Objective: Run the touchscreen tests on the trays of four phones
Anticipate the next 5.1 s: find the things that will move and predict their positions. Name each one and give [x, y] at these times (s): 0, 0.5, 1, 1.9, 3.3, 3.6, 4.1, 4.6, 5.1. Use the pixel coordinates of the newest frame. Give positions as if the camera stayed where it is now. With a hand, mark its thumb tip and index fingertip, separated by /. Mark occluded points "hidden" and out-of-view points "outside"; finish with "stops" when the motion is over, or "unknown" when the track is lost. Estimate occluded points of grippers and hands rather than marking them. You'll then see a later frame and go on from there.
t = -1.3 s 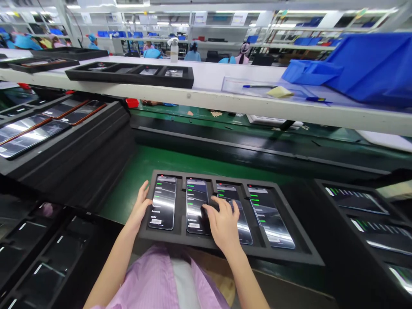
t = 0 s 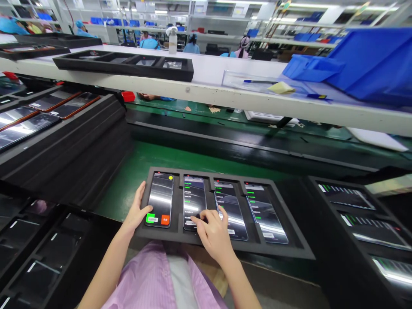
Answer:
left hand: [151, 205]/[144, 182] [152, 202]/[143, 181] [149, 197]/[140, 180] [149, 196]/[144, 180] [192, 213]/[199, 210] [155, 202]/[162, 194] [146, 208]/[152, 200] [147, 206]/[152, 196] [147, 204]/[150, 194]
right hand: [201, 219]/[190, 218] [245, 228]/[233, 221] [249, 229]/[235, 219] [293, 231]/[271, 221] [241, 217]/[226, 213] [226, 224]/[211, 216] [202, 216]/[193, 208] [215, 215]/[205, 208] [240, 216]/[228, 208]

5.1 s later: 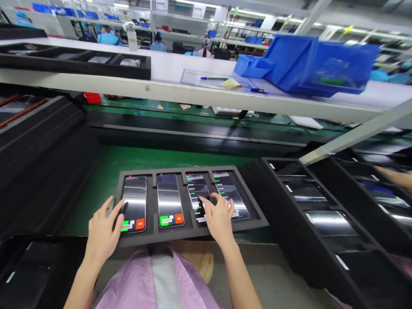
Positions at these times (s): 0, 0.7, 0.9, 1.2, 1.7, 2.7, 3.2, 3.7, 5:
left hand: [119, 213]/[122, 202] [118, 213]/[113, 198] [120, 216]/[112, 197] [123, 218]/[111, 196] [120, 219]/[112, 197] [132, 200]/[132, 188] [163, 191]/[160, 180] [119, 211]/[122, 201] [123, 211]/[112, 194]
right hand: [210, 204]/[200, 199] [246, 211]/[233, 205] [249, 218]/[235, 212] [242, 218]/[230, 214] [187, 225]/[177, 220] [222, 201]/[215, 196] [240, 202]/[236, 194] [215, 200]/[212, 189] [173, 214]/[165, 212]

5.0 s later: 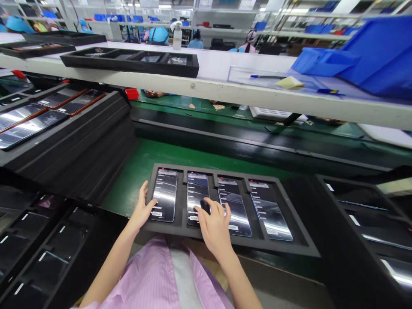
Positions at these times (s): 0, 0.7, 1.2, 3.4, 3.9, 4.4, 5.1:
black foam tray with four phones: [216, 204] [215, 204] hidden [214, 194] [351, 228] outside outside
black foam tray with four phones: hidden hidden hidden hidden [401, 260] [401, 260] [226, 202]
right hand: [203, 213]/[194, 209] [253, 223]/[239, 215] [289, 237]/[275, 226] [343, 260]/[328, 261] outside outside [270, 202]/[275, 201]

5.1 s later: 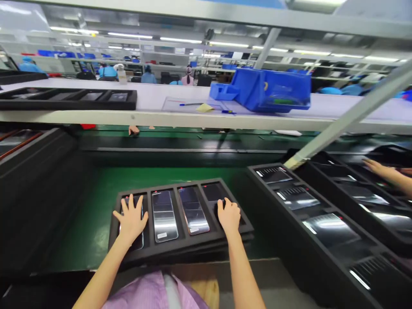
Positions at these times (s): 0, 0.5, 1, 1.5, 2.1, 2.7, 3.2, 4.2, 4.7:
left hand: [143, 211]/[139, 198] [140, 212]/[136, 194] [175, 212]/[175, 211] [172, 209]/[174, 210] [160, 227]/[165, 224] [143, 208]/[147, 208] [117, 223]/[113, 209] [122, 238]/[112, 219] [120, 235]/[111, 218]
right hand: [221, 201]/[226, 200] [219, 200]/[224, 199] [195, 202]/[199, 203] [194, 203]/[197, 203] [211, 216]/[204, 215] [223, 208]/[217, 203] [196, 216]/[192, 209] [161, 231]/[155, 233] [196, 228]/[190, 226]

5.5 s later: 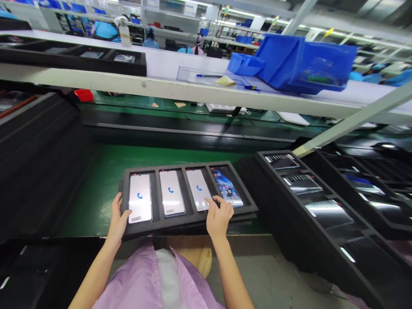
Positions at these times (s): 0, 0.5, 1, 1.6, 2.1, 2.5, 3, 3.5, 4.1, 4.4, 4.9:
right hand: [212, 206]/[204, 200] [160, 206]/[153, 205] [183, 209]/[175, 206] [218, 203]/[212, 199] [241, 200]/[236, 195] [215, 204]/[208, 197] [194, 204]/[189, 198] [215, 202]/[211, 199] [155, 212]/[147, 210] [154, 211]/[148, 211] [145, 211]/[139, 208]

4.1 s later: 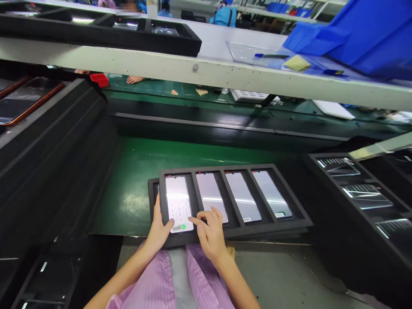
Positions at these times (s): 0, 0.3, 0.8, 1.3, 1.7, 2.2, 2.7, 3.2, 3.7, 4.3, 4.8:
left hand: [172, 219]/[157, 195] [172, 220]/[158, 195] [170, 215]/[157, 195] [172, 217]/[157, 195] [169, 219]/[156, 194] [220, 235]/[212, 217] [220, 233]/[211, 217] [215, 229]/[211, 211] [217, 228]/[212, 210] [219, 228]/[215, 213] [256, 230]/[246, 214]
right hand: [201, 224]/[189, 220] [199, 223]/[188, 220] [189, 222]/[178, 216] [199, 223]/[188, 221] [221, 222]/[208, 214] [240, 220]/[225, 216] [240, 218]/[227, 215] [233, 217]/[219, 211] [239, 219]/[225, 216] [264, 217]/[248, 208] [277, 217]/[259, 213]

